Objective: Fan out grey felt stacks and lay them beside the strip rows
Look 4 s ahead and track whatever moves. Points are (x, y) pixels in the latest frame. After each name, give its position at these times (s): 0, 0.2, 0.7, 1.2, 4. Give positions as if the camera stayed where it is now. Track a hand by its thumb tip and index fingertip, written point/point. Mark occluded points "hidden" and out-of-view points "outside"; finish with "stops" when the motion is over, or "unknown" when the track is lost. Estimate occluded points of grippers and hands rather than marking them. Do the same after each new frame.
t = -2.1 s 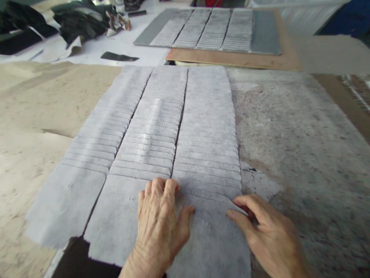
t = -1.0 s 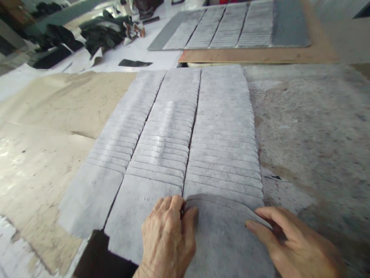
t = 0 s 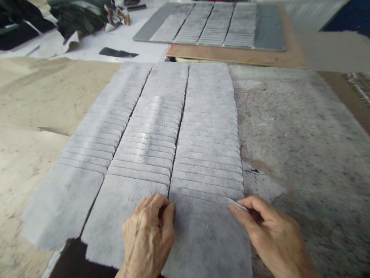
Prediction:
right hand: (235, 203)/(239, 214) (233, 203)/(238, 213) (233, 203)/(238, 213) (239, 205)/(246, 202) unknown

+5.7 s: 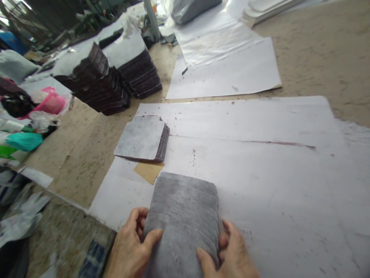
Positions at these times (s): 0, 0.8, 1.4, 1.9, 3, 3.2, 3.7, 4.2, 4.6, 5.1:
fanned grey felt stack: (183, 229) (243, 213) (253, 214) (248, 212) (249, 210) (246, 210) (248, 209) stops
left hand: (159, 226)/(151, 217) (211, 199)/(193, 181) (217, 191)/(218, 178) (215, 185)/(203, 191) (212, 183)/(204, 190) (213, 183)/(203, 189) (212, 184)/(205, 182) (211, 183)/(209, 178) (213, 180)/(203, 184) (212, 181)/(202, 185)

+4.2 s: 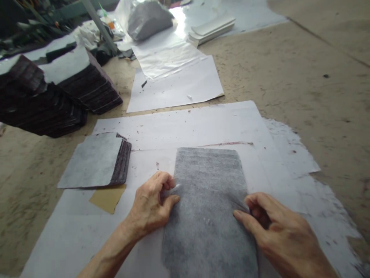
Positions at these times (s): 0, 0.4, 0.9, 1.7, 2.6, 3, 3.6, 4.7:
left hand: (174, 195)/(171, 190) (175, 191)/(166, 198) (175, 193)/(165, 200) (173, 195)/(170, 191) (176, 190)/(168, 195) (176, 192)/(167, 197) (176, 197)/(167, 200) (176, 195)/(168, 201)
right hand: (239, 207)/(247, 208) (246, 204)/(250, 213) (243, 203)/(251, 218) (245, 204)/(248, 204) (243, 203)/(253, 219) (243, 205)/(257, 224) (244, 210)/(263, 226) (240, 208)/(260, 224)

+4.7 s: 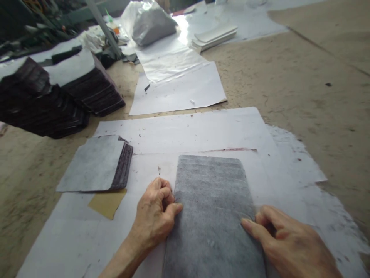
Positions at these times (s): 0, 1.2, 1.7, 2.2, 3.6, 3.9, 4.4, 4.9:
left hand: (178, 202)/(171, 208) (179, 203)/(168, 211) (178, 202)/(166, 210) (177, 204)/(166, 211) (177, 207)/(165, 214) (178, 206)/(165, 214) (175, 207)/(170, 200) (178, 205)/(180, 187)
right hand: (246, 218)/(266, 236) (248, 215)/(262, 235) (245, 214)/(262, 235) (249, 213)/(262, 235) (246, 216)/(260, 234) (249, 216)/(263, 236) (247, 213)/(259, 212) (246, 211)/(239, 193)

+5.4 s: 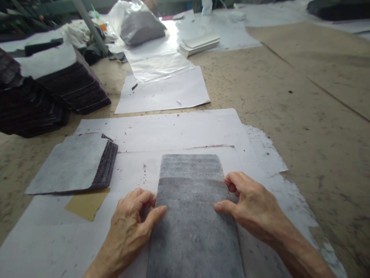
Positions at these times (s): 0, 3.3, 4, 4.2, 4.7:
fanned grey felt stack: (193, 219) (193, 212) (194, 210) (194, 210) (194, 206)
left hand: (163, 205)/(153, 212) (162, 208)/(152, 220) (160, 210)/(151, 188) (165, 199)/(165, 176) (170, 194)/(174, 167)

